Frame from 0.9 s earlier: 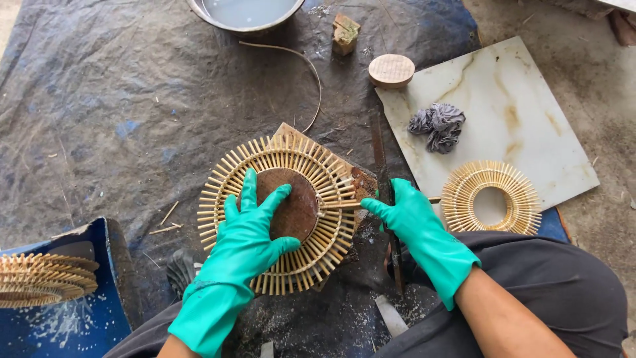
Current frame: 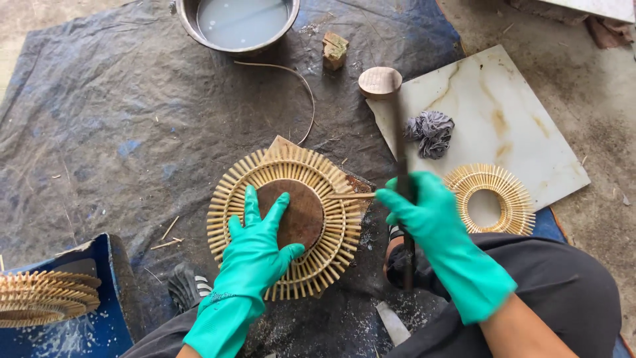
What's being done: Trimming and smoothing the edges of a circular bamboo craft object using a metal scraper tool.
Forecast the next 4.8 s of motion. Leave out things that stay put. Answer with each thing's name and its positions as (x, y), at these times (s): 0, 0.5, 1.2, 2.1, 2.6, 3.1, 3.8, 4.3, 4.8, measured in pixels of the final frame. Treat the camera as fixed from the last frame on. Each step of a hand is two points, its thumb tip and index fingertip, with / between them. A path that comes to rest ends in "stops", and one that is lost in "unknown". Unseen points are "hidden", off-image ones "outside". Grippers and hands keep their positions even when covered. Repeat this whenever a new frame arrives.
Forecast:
spoked bamboo wheel with brown wooden center disc: (285, 219) (286, 217) (289, 224) (289, 232) (285, 231) stops
long dark metal scraper blade: (402, 184) (509, 222) (483, 240) (481, 252) (422, 175) (391, 187) (402, 152) (373, 174) (401, 169)
thin flat bamboo stick: (383, 195) (377, 234) (368, 247) (371, 247) (399, 204) (375, 209) (379, 166) (369, 191) (383, 174)
left hand: (303, 250)/(283, 193) (305, 250)/(286, 195) (299, 261)/(291, 204) (303, 267)/(294, 213) (306, 264)/(286, 209) (300, 265)/(284, 208) (272, 248)/(224, 211) (286, 252)/(244, 200) (282, 251)/(237, 205)
right hand: (383, 195)/(397, 189) (384, 233)/(379, 222) (373, 246)/(369, 234) (377, 248)/(374, 236) (385, 201)/(395, 206) (366, 204)/(377, 207) (374, 165)/(383, 172) (355, 190)/(371, 190) (377, 171)/(385, 181)

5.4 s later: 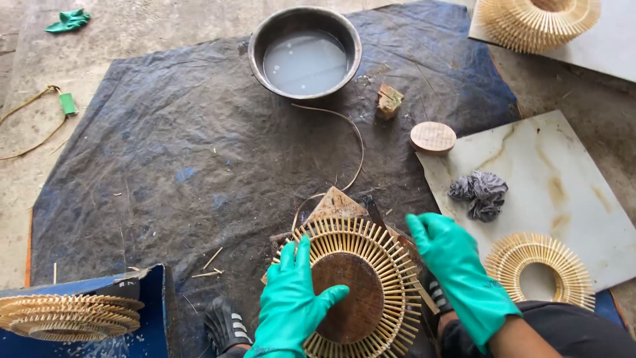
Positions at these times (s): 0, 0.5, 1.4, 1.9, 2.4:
spoked bamboo wheel with brown wooden center disc: (343, 296) (344, 288) (346, 285) stops
left hand: (345, 288)/(300, 231) (348, 283)/(307, 230) (329, 284)/(275, 247) (330, 283)/(272, 244) (331, 289)/(259, 257)
right hand: (403, 225)/(411, 232) (339, 223)/(360, 223) (381, 241)/(403, 252) (371, 229)/(394, 239) (395, 282)/(424, 289)

